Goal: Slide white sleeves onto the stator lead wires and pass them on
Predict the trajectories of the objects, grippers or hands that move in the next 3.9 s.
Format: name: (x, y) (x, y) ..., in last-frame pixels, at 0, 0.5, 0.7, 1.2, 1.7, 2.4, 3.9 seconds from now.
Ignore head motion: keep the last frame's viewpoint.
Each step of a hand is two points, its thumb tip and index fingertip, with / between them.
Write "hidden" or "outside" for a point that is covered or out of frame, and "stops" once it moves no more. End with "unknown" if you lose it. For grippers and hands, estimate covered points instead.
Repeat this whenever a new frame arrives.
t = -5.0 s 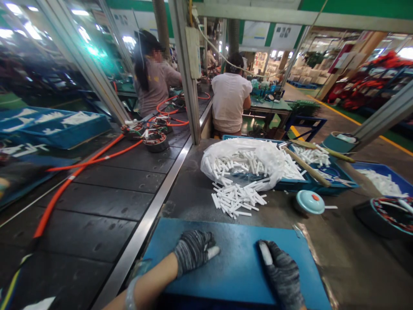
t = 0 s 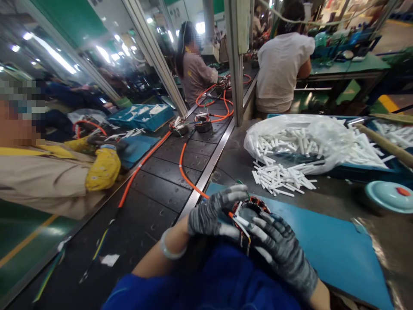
copper-wound stator with orange cable: (250, 217) (251, 220) (255, 220) (260, 219) (255, 220) (254, 219) (251, 212)
right hand: (257, 239)/(247, 226) (275, 227)/(266, 212) (281, 230)/(273, 211) (281, 224)/(270, 217) (262, 223)/(257, 216) (254, 220)/(252, 220) (284, 204)/(281, 194)

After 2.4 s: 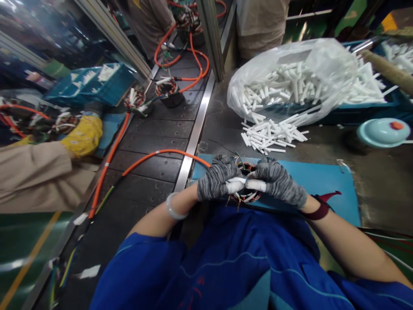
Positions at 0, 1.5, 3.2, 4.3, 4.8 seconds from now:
copper-wound stator with orange cable: (245, 183) (242, 175) (247, 171) stops
white sleeve: hidden hidden (269, 176) (278, 176) (278, 176)
white sleeve: hidden hidden hidden (304, 170) (279, 194)
right hand: (245, 184)/(244, 184) (274, 161)/(271, 152) (275, 170)/(271, 183) (299, 181)/(302, 167) (289, 201)/(285, 193)

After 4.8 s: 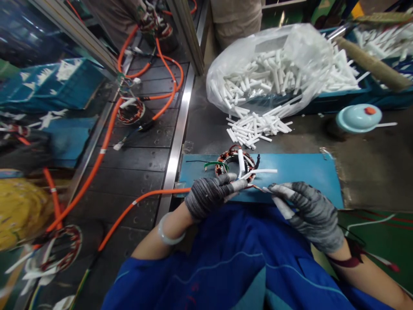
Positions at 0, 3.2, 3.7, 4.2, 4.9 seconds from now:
copper-wound stator with orange cable: (236, 169) (73, 237) stops
copper-wound stator with orange cable: (134, 113) hidden hidden (169, 150) (221, 174)
right hand: (278, 196)/(274, 188) (278, 181)/(273, 178) (277, 182)/(271, 177) (276, 182)/(271, 176) (250, 155)/(260, 132)

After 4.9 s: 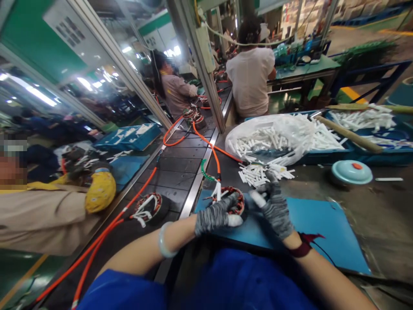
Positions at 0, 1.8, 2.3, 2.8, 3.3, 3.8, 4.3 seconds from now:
copper-wound stator with orange cable: (229, 204) (231, 208) (243, 213) (250, 210) (251, 213) stops
right hand: (253, 192)/(262, 175) (224, 226)/(219, 208) (254, 204)/(246, 202) (262, 205)/(253, 200) (251, 210)/(243, 208) (247, 210)/(253, 214) (255, 214)/(252, 208)

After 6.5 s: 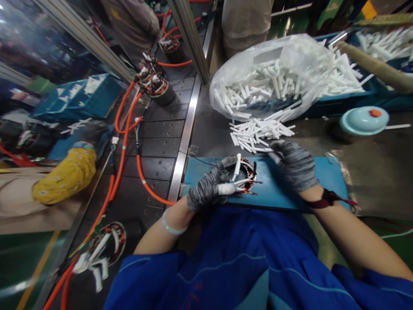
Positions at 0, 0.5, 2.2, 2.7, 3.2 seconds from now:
white sleeve: (266, 150) (265, 191) (251, 200) (262, 192) (263, 192)
white sleeve: hidden hidden (263, 151) (269, 152) (266, 179)
left hand: (237, 188)/(238, 158) (233, 198)/(232, 178) (229, 203)/(233, 186) (241, 202)/(241, 186) (239, 204)/(244, 189)
right hand: (270, 154)/(270, 145) (267, 193)/(260, 186) (268, 183)/(258, 193) (269, 165)/(273, 158) (274, 183)/(266, 179)

